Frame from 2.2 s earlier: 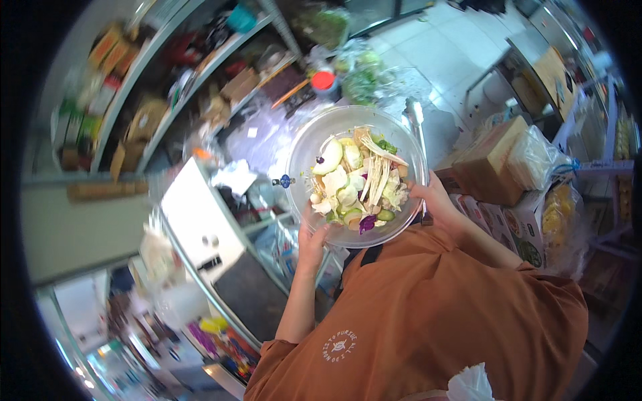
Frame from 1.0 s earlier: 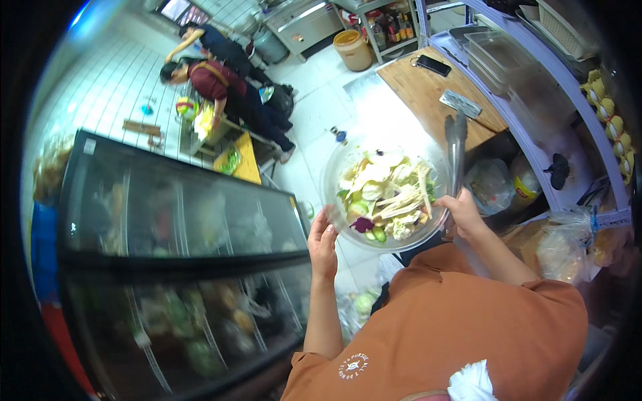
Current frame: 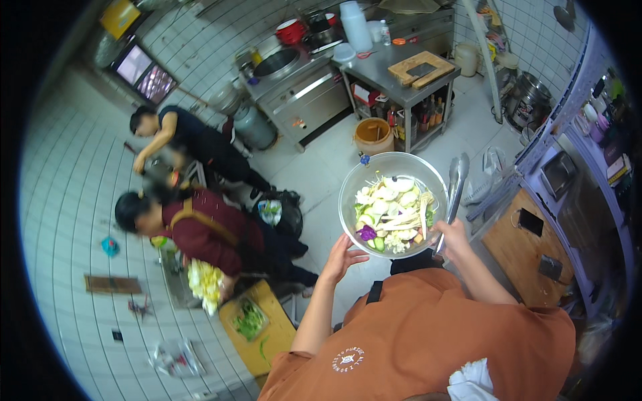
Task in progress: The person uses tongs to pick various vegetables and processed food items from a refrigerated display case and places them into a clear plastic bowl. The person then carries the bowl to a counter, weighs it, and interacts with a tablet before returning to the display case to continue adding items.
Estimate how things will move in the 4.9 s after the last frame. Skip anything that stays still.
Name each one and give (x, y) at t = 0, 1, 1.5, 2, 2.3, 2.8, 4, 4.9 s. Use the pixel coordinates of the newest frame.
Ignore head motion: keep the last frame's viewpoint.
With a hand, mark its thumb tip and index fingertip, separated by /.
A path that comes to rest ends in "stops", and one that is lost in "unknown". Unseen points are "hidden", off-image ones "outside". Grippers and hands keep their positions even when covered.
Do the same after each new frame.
clear plastic bowl of mixed vegetables: (393, 206) (376, 82) (407, 33) (407, 33) hidden hidden hidden hidden
metal tongs: (453, 195) (449, 118) (440, 75) (426, 248) (457, 288) (465, 333) outside hidden
left hand: (349, 240)/(354, 230) (362, 119)/(365, 122) (402, 161)/(405, 164) (431, 198)/(431, 201) (451, 220)/(452, 225) (471, 258)/(472, 261) (520, 275)/(522, 275) (516, 203)/(512, 204)
right hand: (436, 225)/(435, 220) (433, 201)/(439, 203) (398, 214)/(404, 219) (367, 274)/(371, 285) (412, 268)/(414, 279) (405, 297)/(401, 303) (509, 376)/(503, 378) outside

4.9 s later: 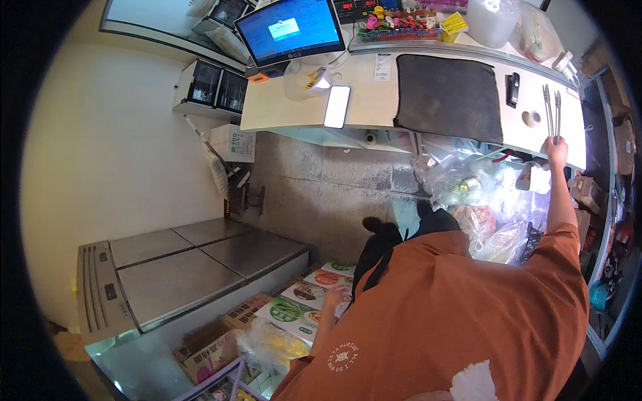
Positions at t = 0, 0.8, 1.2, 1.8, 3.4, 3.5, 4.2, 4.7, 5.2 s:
metal tongs: (553, 113) (561, 125) (561, 125) (582, 134) (307, 63) (314, 62) (369, 50) (405, 31) (398, 14)
white paper receipt: hidden hidden hidden hidden (414, 41) (414, 41) (384, 40) (364, 41) (354, 44)
left hand: (344, 290)/(347, 288) (318, 245)/(321, 244) (292, 221)/(295, 220) (293, 242)/(296, 240) (290, 155)/(292, 155) (298, 115)/(301, 115) (429, 47)/(442, 43) (368, 43)/(385, 36) (342, 54)/(359, 45)
right hand: (550, 136)/(556, 139) (549, 207)/(559, 210) (564, 180)/(575, 183) (580, 173)/(581, 182) (310, 97)/(316, 99) (309, 96)/(314, 98) (350, 82)/(354, 87) (385, 44)/(385, 51) (390, 32)/(394, 41)

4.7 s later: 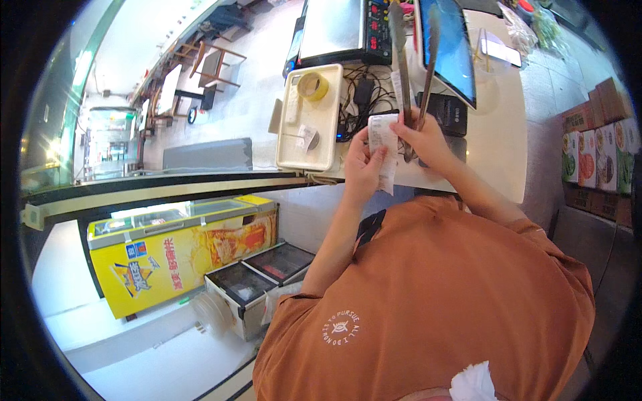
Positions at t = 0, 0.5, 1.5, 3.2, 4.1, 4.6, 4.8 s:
metal tongs: (415, 68) (397, 63) (295, 214) (197, 175) (182, 216) (183, 239) (186, 243)
white paper receipt: (382, 150) (389, 160) (333, 273) (329, 284) (218, 226) (212, 251) (214, 254)
clear plastic bowl: hidden hidden (244, 319) (231, 278) (217, 203) (204, 238) (206, 242)
left hand: (385, 147)/(376, 129) (396, 179)/(383, 160) (357, 268)/(324, 270) (353, 278)/(327, 286) (223, 224)/(219, 232) (215, 250)/(213, 254) (217, 253)/(215, 258)
right hand: (392, 126)/(399, 128) (381, 113)/(391, 113) (346, 224)/(350, 216) (224, 228)/(223, 222) (217, 184)/(214, 181) (202, 225)/(200, 223) (204, 231)/(202, 230)

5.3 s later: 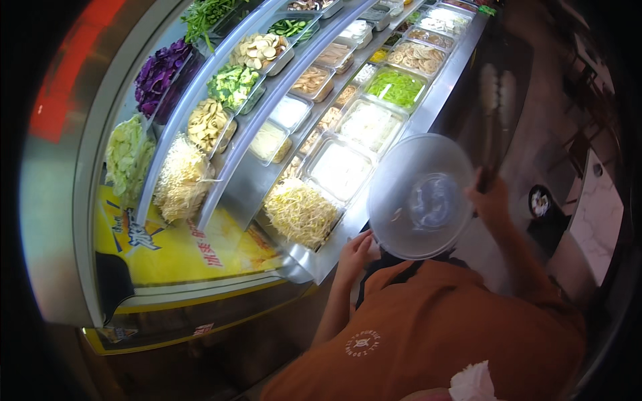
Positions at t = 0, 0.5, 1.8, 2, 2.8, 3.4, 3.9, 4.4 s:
metal tongs: (494, 128) (442, 54) (431, 11) (434, 15) (449, 20) (455, 3) outside outside
white paper receipt: (372, 248) (370, 150) (447, 103) (426, 104) (473, 88) (455, 65) outside outside
clear plastic bowl: (422, 196) (397, 101) (440, 53) (429, 55) (460, 51) (452, 27) outside outside
left hand: (368, 237)/(372, 232) (374, 146)/(377, 138) (447, 102)/(433, 99) (424, 102)/(414, 98) (481, 86)/(457, 86) (451, 60)/(438, 61) outside outside
right hand: (469, 190)/(478, 189) (431, 93)/(439, 93) (453, 34)/(454, 33) (451, 37)/(455, 38) (470, 41)/(467, 40) (468, 17)/(470, 19) outside outside

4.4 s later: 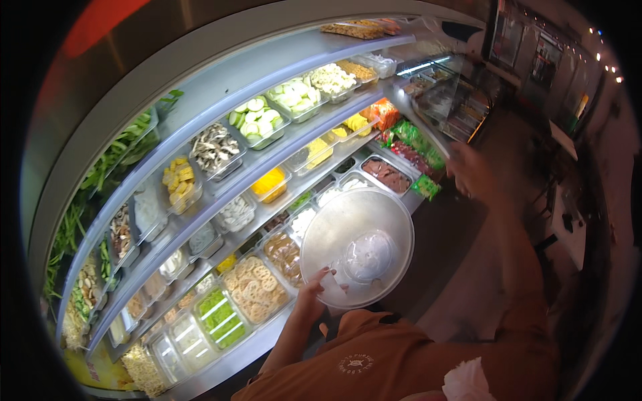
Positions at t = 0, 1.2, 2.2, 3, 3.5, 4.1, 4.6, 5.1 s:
metal tongs: (421, 125) hidden hidden (443, 37) hidden hidden (448, 67) (451, 100)
white paper receipt: (332, 290) (443, 133) (450, 113) (439, 105) (442, 107) (442, 111) (437, 123) (442, 143)
clear plastic bowl: (357, 248) (436, 105) (446, 88) (436, 80) (437, 82) (439, 85) (434, 97) (443, 122)
pair of fried golden food pieces: hidden hidden hidden (437, 77) (434, 89) (435, 92) (429, 104) (438, 124)
fried golden food piece: hidden hidden hidden hidden hidden hidden (428, 68) (446, 127)
left hand: (321, 288)/(330, 269) (442, 127)/(425, 126) (446, 103)/(434, 103) (432, 90)/(422, 92) (438, 93)/(421, 96) (434, 95)/(425, 98) (434, 111)/(416, 113) (445, 136)/(426, 140)
right hand: (448, 162)/(447, 148) (433, 15)/(429, 12) (446, 13)/(441, 9) (465, 43)/(453, 39) (439, 20)/(433, 13) (442, 17)/(435, 10) (470, 71)/(459, 69) (460, 108)/(457, 112)

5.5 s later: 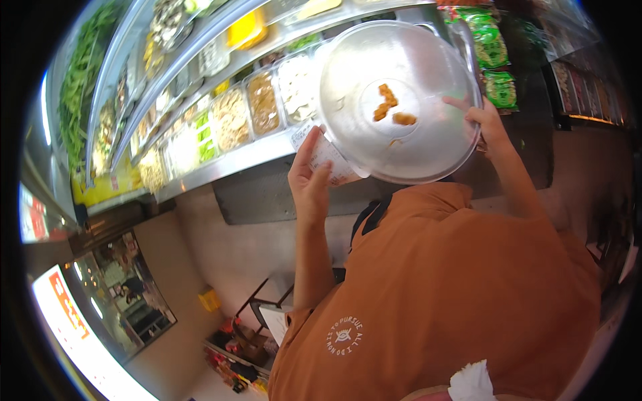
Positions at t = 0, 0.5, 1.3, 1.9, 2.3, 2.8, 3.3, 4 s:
metal tongs: (471, 70) (346, 218) (284, 278) (311, 189) (505, 233) (601, 287) hidden hidden
white paper receipt: (326, 155) (260, 299) (260, 331) (245, 277) (366, 250) (596, 252) (633, 202) hidden
clear plastic bowl: (399, 102) (301, 228) (278, 291) (279, 224) (436, 234) (594, 263) hidden hidden
pair of fried golden food pieces: (384, 102) (314, 230) (282, 289) (291, 217) (450, 236) (595, 267) hidden hidden
fried golden food piece: (404, 119) (323, 232) (287, 290) (298, 215) (460, 242) (594, 275) hidden hidden
left hand: (326, 160)/(313, 128) (268, 301)/(231, 286) (266, 333)/(239, 326) (252, 281)/(220, 269) (369, 259)/(352, 225) (592, 255)/(607, 238) (635, 203)/(634, 197) unknown
right hand: (470, 113)/(456, 97) (351, 242)/(350, 230) (302, 295)/(300, 288) (320, 221)/(316, 196) (475, 266)/(485, 241) (589, 294)/(594, 284) unknown

